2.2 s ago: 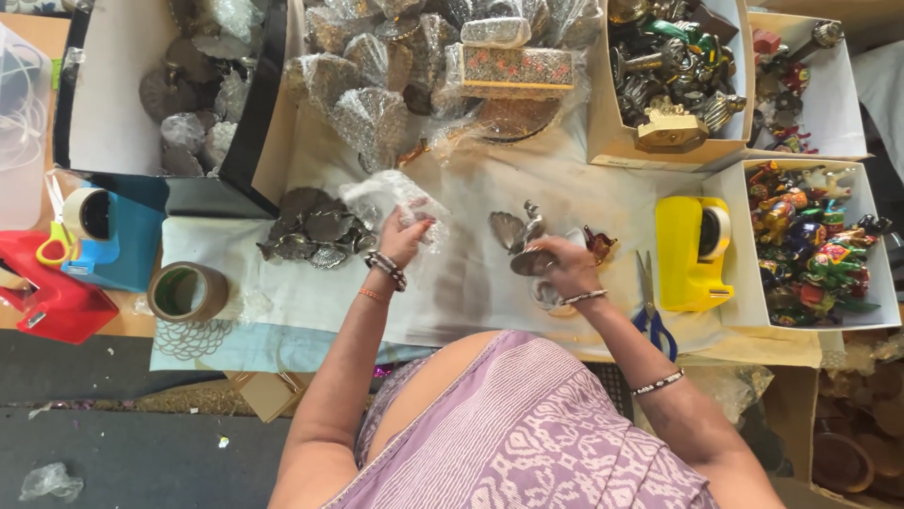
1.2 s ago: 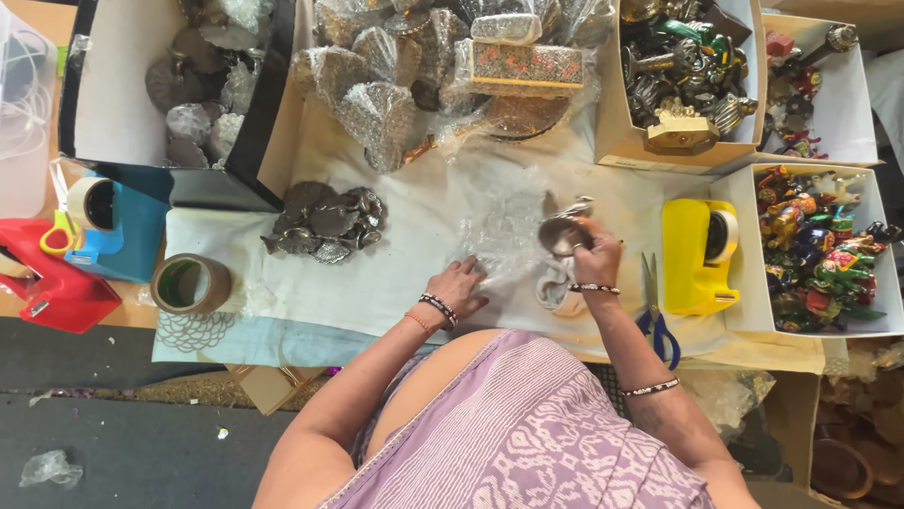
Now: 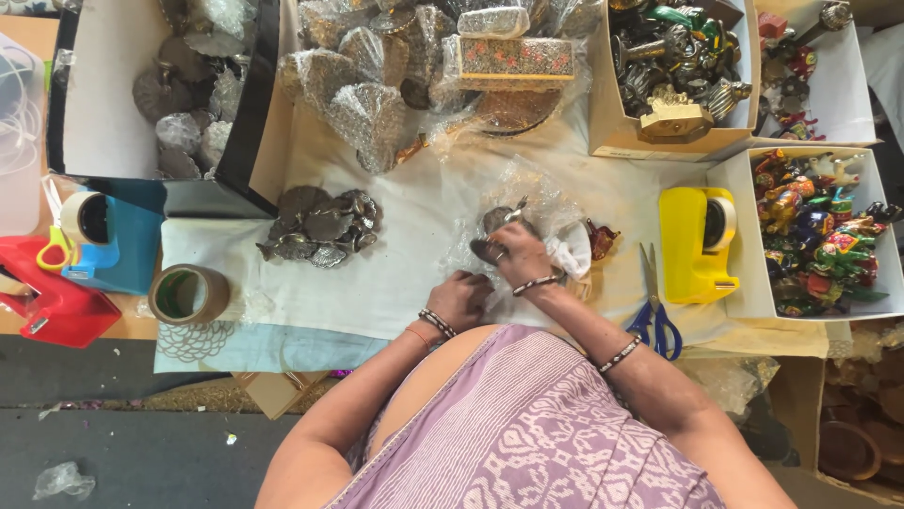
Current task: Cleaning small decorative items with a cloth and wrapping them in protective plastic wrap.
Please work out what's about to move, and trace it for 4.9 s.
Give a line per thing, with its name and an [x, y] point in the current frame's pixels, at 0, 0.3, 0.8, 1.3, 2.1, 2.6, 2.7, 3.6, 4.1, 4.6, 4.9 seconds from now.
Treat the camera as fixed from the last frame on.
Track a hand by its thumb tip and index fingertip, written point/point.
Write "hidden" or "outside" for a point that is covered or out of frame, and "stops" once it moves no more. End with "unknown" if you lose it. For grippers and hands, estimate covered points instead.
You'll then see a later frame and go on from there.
silver metal peacock figurine: [501, 230] [501, 225] [483, 222] [494, 243] [474, 230] [505, 238] [504, 237] [498, 232] [498, 237] [501, 244] [504, 242]
clear bubble wrap sheet: [511, 226] [523, 228] [523, 228] [526, 225] [525, 242] [535, 238] [533, 237] [536, 246] [523, 243] stops
white cleaning cloth: [569, 254] [569, 254] [569, 254] [569, 254] [569, 254] [569, 254] [569, 254] [569, 254] [580, 282] [637, 264] [637, 264]
left hand: [477, 304]/[489, 291] [465, 247]/[482, 245] [477, 234]/[483, 219] [507, 256]/[493, 223] [453, 247]/[458, 219] [483, 254]/[496, 242] [480, 259]/[496, 243] [501, 258]/[492, 225] [511, 246]/[480, 227] [513, 260]/[489, 228] [492, 277]/[491, 246]
right hand: [489, 248]/[491, 238] [512, 234]/[513, 222] [487, 282]/[481, 264] [489, 308]/[487, 279] [518, 324]/[505, 298] [530, 330]/[513, 297] [530, 327]/[512, 298] [532, 332]/[516, 300] [586, 302]/[577, 284] [536, 265]/[558, 253] [519, 259]/[513, 255]

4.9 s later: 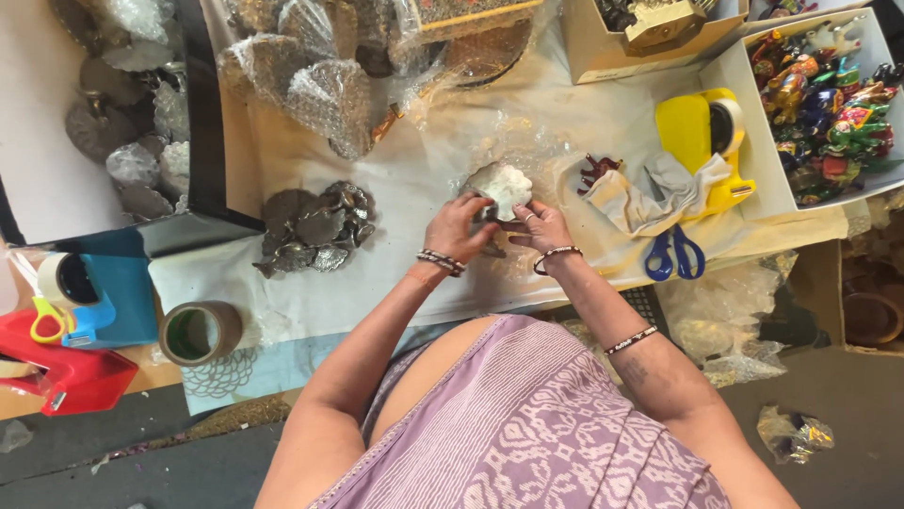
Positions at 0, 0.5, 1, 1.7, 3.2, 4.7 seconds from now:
silver metal peacock figurine: [499, 194] [558, 169] [562, 183] [495, 205] [508, 200] [519, 201]
left hand: [496, 235]/[487, 203] [483, 279]/[497, 254] [494, 262]/[497, 209] [441, 224]/[428, 204] [499, 215]/[480, 225] [502, 205]/[497, 187]
right hand: [517, 207]/[510, 203] [598, 188]/[591, 196] [607, 188]/[596, 191] [527, 197]/[521, 205] [509, 237]/[502, 200] [560, 199]/[566, 189]

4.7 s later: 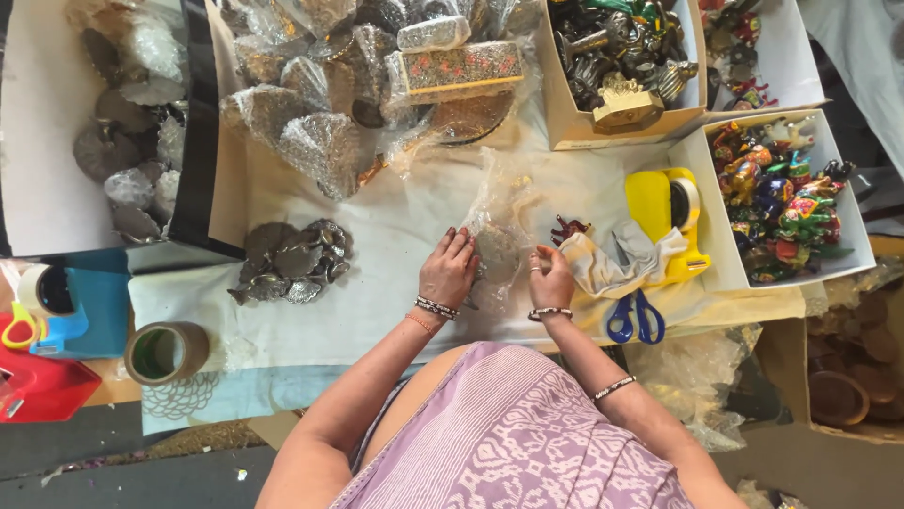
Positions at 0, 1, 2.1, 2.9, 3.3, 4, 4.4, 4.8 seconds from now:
clear bubble wrap sheet: [500, 226] [500, 221] [496, 229] [491, 237] [490, 246] stops
left hand: [475, 256]/[472, 239] [478, 256]/[477, 237] [476, 258]/[471, 237] [469, 243]/[470, 239] [476, 268]/[479, 260] [486, 260]/[454, 232] [484, 265]/[452, 225] [478, 262]/[485, 247]
right hand: [533, 256]/[540, 247] [536, 203]/[549, 194] [494, 267]/[490, 250] [494, 275]/[478, 266] [505, 262]/[507, 213] [501, 269]/[482, 262] [503, 273]/[483, 253] [541, 273]/[530, 258]

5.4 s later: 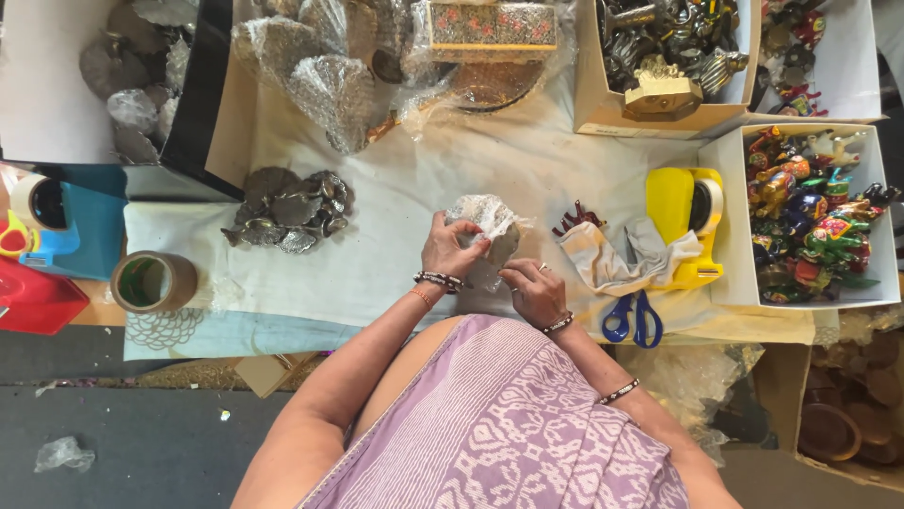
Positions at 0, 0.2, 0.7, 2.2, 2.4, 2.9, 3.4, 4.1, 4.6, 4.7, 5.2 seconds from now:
left hand: [488, 243]/[477, 233] [484, 244]/[476, 234] [484, 242]/[476, 232] [473, 233]/[464, 225] [473, 232]/[463, 225] [473, 233]/[464, 226] [474, 233]/[464, 226] [465, 223]/[454, 218] [473, 234]/[463, 226] [472, 231]/[461, 224] [485, 253]/[468, 234]
right hand: [509, 278]/[502, 274] [505, 276]/[499, 273] [492, 270]/[485, 257] [483, 251]/[487, 246] [495, 262]/[480, 251] [499, 293]/[493, 284] [480, 269]/[480, 271] [499, 290]/[486, 262] [477, 255]/[480, 252] [476, 250]/[481, 247] [484, 244]/[498, 230]

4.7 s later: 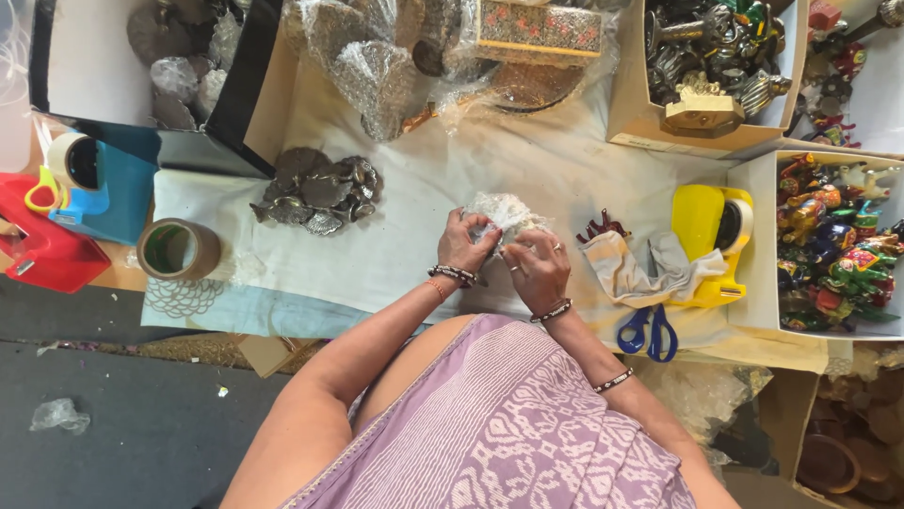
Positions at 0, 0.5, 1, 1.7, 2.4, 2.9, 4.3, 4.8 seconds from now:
left hand: [499, 232]/[489, 224] [511, 255]/[495, 235] [507, 253]/[500, 238] [500, 252]/[509, 236] [497, 238]/[502, 224] [498, 243]/[505, 231] [501, 235]/[505, 222] [499, 236]/[502, 222]
right hand: [505, 251]/[511, 248] [511, 246]/[526, 233] [530, 246]/[525, 229] [530, 256]/[524, 244] [547, 232]/[554, 224] [563, 244]/[563, 239] [682, 297]/[688, 288] [735, 279]/[734, 285]

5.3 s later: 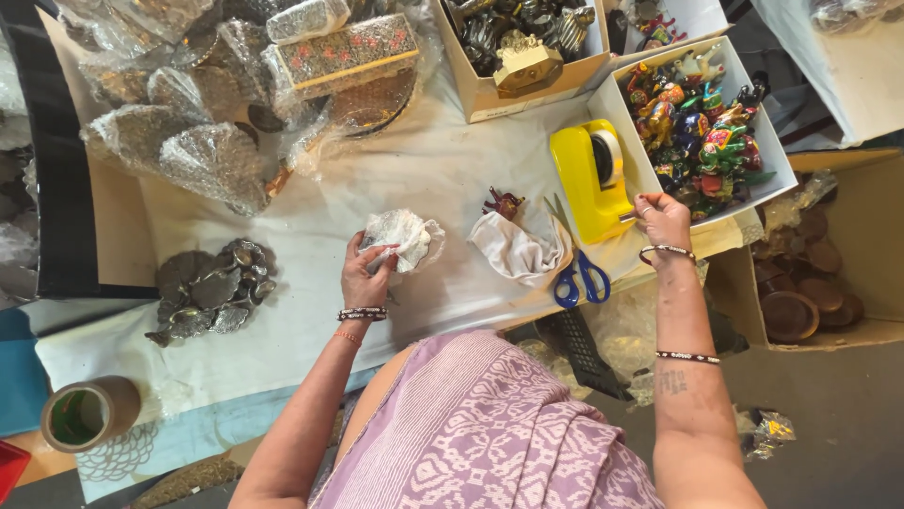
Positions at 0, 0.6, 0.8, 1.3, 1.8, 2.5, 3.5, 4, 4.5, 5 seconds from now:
clear bubble wrap sheet: [404, 240] [402, 241] [401, 240] [409, 244] [403, 236] [393, 234] [393, 234] [396, 234] [393, 234] [383, 238]
strip of clear tape: [627, 198] [631, 235] [630, 227] [632, 237] [422, 243] [395, 245] hidden hidden hidden hidden
left hand: [395, 256]/[392, 243] [395, 256]/[392, 244] [394, 255]/[391, 243] [398, 259]/[394, 246] [400, 259]/[397, 245] [394, 264]/[387, 245] [386, 262]/[386, 242] [393, 256]/[388, 243] [390, 255]/[385, 243] [383, 254]/[356, 239]
right hand: [637, 196]/[636, 198] [643, 243]/[643, 244] [635, 234]/[633, 241] [634, 242]/[632, 246] [429, 238]/[427, 242] [398, 244]/[402, 250] [404, 256]/[432, 251] [414, 258]/[437, 262] [420, 264]/[425, 221] [405, 266]/[408, 232]

